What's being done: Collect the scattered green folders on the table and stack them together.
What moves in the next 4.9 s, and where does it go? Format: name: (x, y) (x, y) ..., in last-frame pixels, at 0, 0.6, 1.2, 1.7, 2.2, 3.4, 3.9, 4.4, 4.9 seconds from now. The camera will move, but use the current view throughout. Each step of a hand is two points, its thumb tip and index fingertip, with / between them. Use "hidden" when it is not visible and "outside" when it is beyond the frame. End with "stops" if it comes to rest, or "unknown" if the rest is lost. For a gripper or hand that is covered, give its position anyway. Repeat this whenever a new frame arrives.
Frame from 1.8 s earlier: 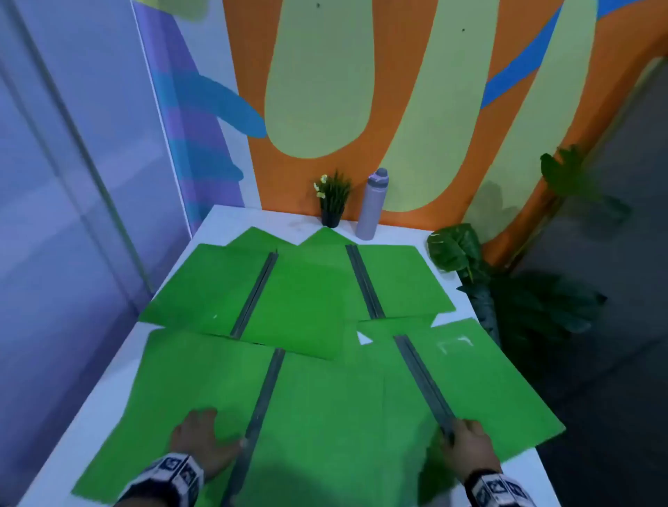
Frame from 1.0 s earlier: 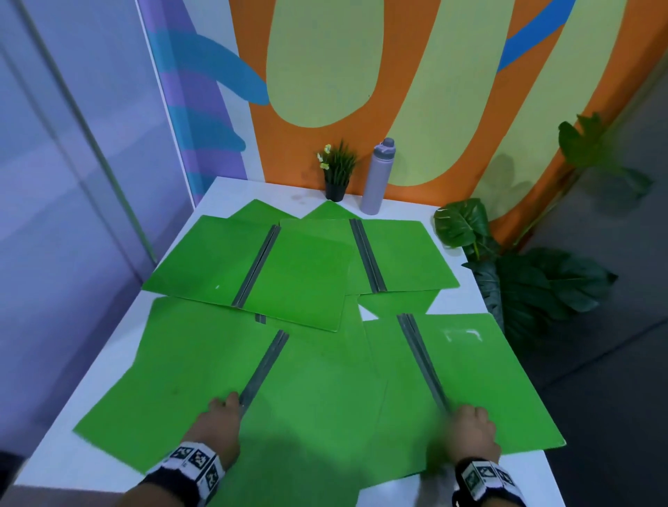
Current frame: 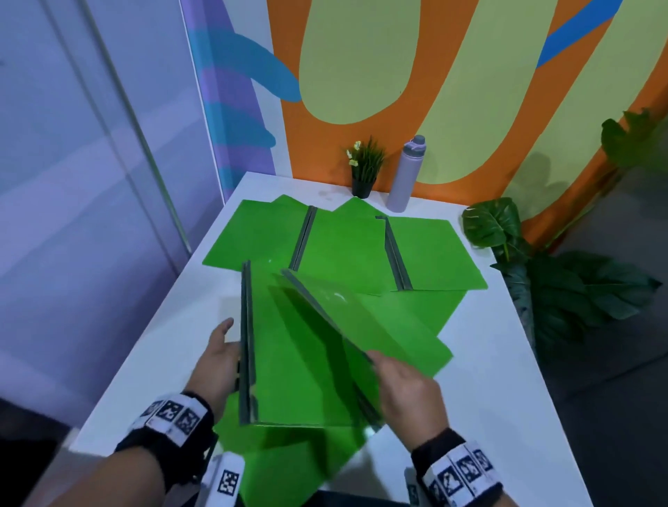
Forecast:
green folder with white label mark: (350, 317) (335, 361) (382, 362) (366, 384) (387, 378) (367, 298) (327, 307) (289, 287) (268, 271)
green folder with grey spine: (292, 353) (267, 332) hidden hidden hidden hidden hidden hidden hidden
green folder with grey spine: (297, 452) (297, 452) (255, 392) (228, 382) (232, 371) (278, 280) hidden hidden hidden
green folder with grey spine: (286, 201) (286, 201) (286, 201) (286, 201) (286, 201) (286, 201) (286, 201) (286, 201) (354, 310)
left hand: (241, 343)/(239, 318) (280, 373)/(279, 343) (198, 416)/(217, 372) (276, 409)/(248, 401) (261, 385)/(257, 406) (249, 324)/(260, 309) (273, 314)/(260, 286) (242, 312)/(233, 305) (229, 292)/(220, 290)
right hand: (389, 377)/(369, 355) (373, 376)/(387, 344) (440, 359)/(438, 347) (418, 369)/(429, 352) (441, 366)/(442, 362) (410, 306)/(429, 305) (374, 316)/(388, 290) (365, 309)/(355, 285) (366, 306)/(368, 287)

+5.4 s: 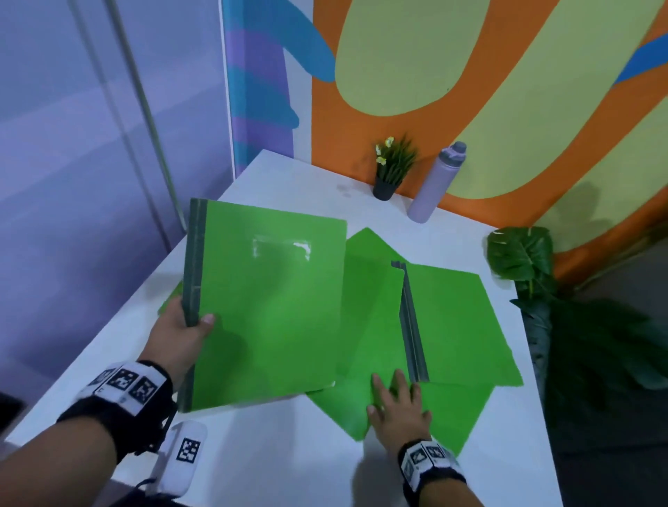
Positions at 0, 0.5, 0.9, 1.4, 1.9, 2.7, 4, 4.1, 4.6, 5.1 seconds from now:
green folder with white label mark: (266, 303) (317, 395) (367, 411) (361, 423) (361, 429) (387, 378) (284, 380) (287, 370) (286, 408) hidden
green folder with grey spine: (371, 314) (206, 355) (251, 364) (231, 362) (218, 366) (251, 316) hidden hidden hidden hidden
green folder with grey spine: (438, 324) (471, 381) (471, 381) (471, 381) (471, 381) (471, 381) (422, 381) (431, 364) (297, 394) (311, 400)
green folder with grey spine: (350, 406) (243, 276) stops
green folder with grey spine: (454, 410) (491, 493) stops
left hand: (216, 312)/(207, 301) (268, 384)/(266, 358) (274, 393)/(244, 358) (249, 396)/(226, 372) (222, 390)/(210, 377) (169, 312)/(199, 265) (228, 385)/(223, 376) (229, 377)/(225, 368) (229, 329)/(251, 361) (269, 379)/(254, 342)
right hand: (368, 405)/(375, 372) (385, 408)/(400, 395) (431, 425)/(451, 410) (425, 429)/(445, 413) (424, 433)/(444, 416) (450, 395)/(463, 391) (441, 412)/(439, 411) (469, 386)/(466, 390) (349, 397)/(333, 390) (358, 396)/(387, 360)

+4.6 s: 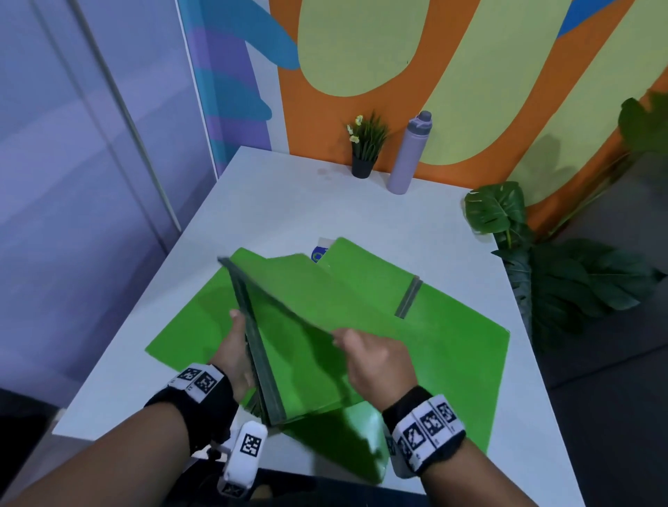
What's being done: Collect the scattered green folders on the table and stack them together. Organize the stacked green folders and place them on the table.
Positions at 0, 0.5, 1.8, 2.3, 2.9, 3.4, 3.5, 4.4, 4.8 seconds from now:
green folder with grey spine: (308, 298) (320, 329) (398, 346) (390, 315) hidden hidden hidden hidden hidden
green folder with grey spine: (198, 329) (198, 329) (257, 299) (313, 328) (287, 353) (300, 363) (300, 362) hidden hidden
green folder with grey spine: (428, 335) (428, 335) (428, 335) (428, 335) (407, 335) (413, 325) (413, 323) (296, 332) (334, 297)
left hand: (239, 305)/(263, 335) (282, 345)/(263, 318) (215, 293)/(206, 297) (264, 338)/(248, 326) (247, 380)/(225, 357) (265, 396)/(239, 368) (263, 392)/(236, 364) (278, 360)/(256, 349) (278, 320)/(273, 297)
right hand: (353, 341)/(339, 338) (362, 345)/(384, 312) (454, 359)/(467, 350) (400, 352)/(407, 337) (404, 372)/(403, 368) (387, 378)/(413, 363) (399, 373)/(412, 364) (333, 394)/(308, 378) (393, 313)/(402, 284)

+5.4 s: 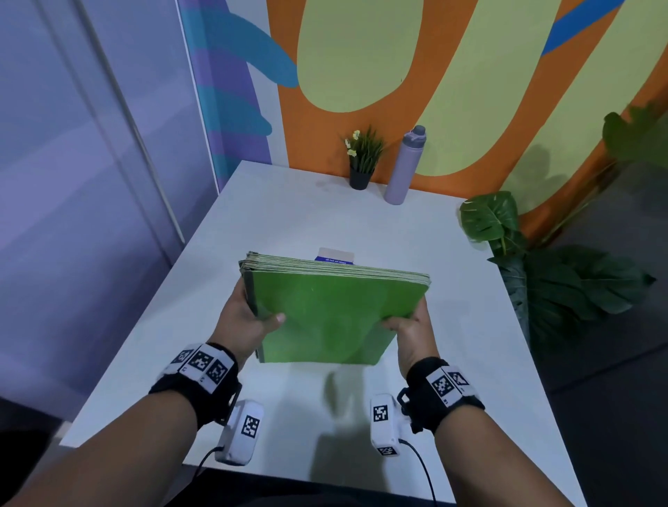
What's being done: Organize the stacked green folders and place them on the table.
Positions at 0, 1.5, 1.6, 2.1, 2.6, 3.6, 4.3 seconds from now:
green folder with grey spine: (332, 314) (321, 300) (321, 292) (319, 272) (320, 212) (403, 277) (407, 251)
left hand: (284, 320)/(273, 280) (280, 333)/(275, 324) (279, 329)/(266, 311) (269, 293)/(254, 306) (266, 285)/(259, 275) (264, 363)/(247, 330) (266, 354)/(250, 338)
right hand: (384, 328)/(393, 282) (382, 337)/(381, 327) (382, 335)/(382, 332) (373, 311)/(379, 291) (382, 269)/(374, 253) (416, 328)/(415, 329) (409, 313)/(420, 320)

